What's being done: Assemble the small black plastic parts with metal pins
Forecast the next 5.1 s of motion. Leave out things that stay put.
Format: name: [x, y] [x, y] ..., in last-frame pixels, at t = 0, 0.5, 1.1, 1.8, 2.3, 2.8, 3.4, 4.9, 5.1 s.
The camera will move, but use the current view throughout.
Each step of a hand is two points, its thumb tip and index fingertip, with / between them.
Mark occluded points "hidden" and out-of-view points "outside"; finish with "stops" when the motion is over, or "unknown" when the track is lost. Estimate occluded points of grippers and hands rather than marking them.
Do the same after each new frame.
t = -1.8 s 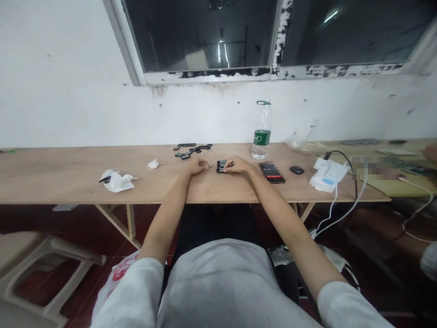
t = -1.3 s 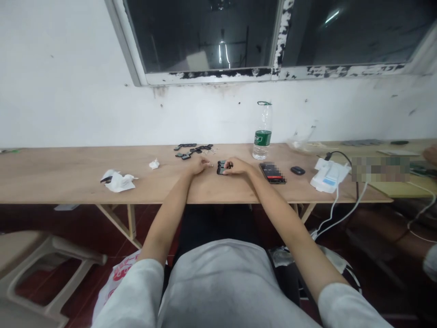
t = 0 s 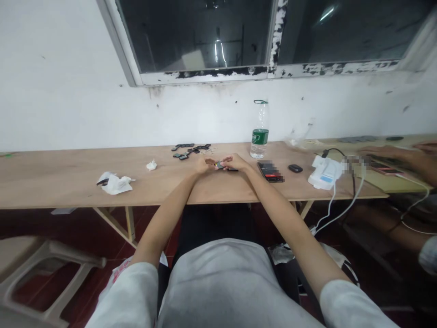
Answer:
left hand: [220, 167]/[217, 163] [220, 172]/[221, 169] [209, 167]/[208, 166] [215, 161]/[216, 161] [219, 163]/[218, 162] [219, 165]/[219, 160] [220, 167]/[224, 163] unknown

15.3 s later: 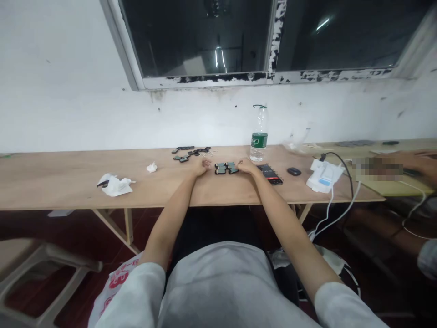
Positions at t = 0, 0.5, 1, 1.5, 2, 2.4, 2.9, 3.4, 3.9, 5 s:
left hand: [211, 167]/[211, 164] [211, 167]/[211, 167] [209, 166]/[211, 166] [216, 165]/[216, 165] [220, 162]/[225, 161] [218, 163]/[225, 162] [219, 162]/[225, 160] [209, 154]/[210, 159] [207, 164]/[203, 163] [215, 163]/[215, 163]

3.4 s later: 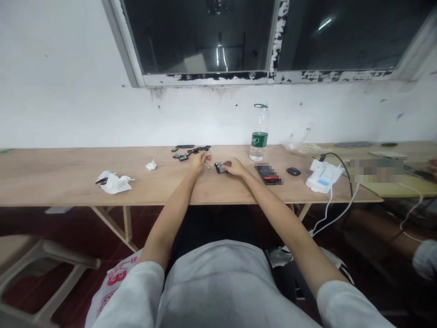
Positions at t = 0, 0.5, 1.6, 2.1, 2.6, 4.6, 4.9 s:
left hand: [209, 153]/[210, 158] [206, 163]/[203, 162] [215, 162]/[214, 162] [220, 163]/[225, 161] [217, 162]/[224, 160] [212, 170]/[211, 169] [212, 169]/[211, 169]
right hand: [220, 166]/[221, 167] [227, 164]/[225, 165] [226, 161]/[229, 160] stops

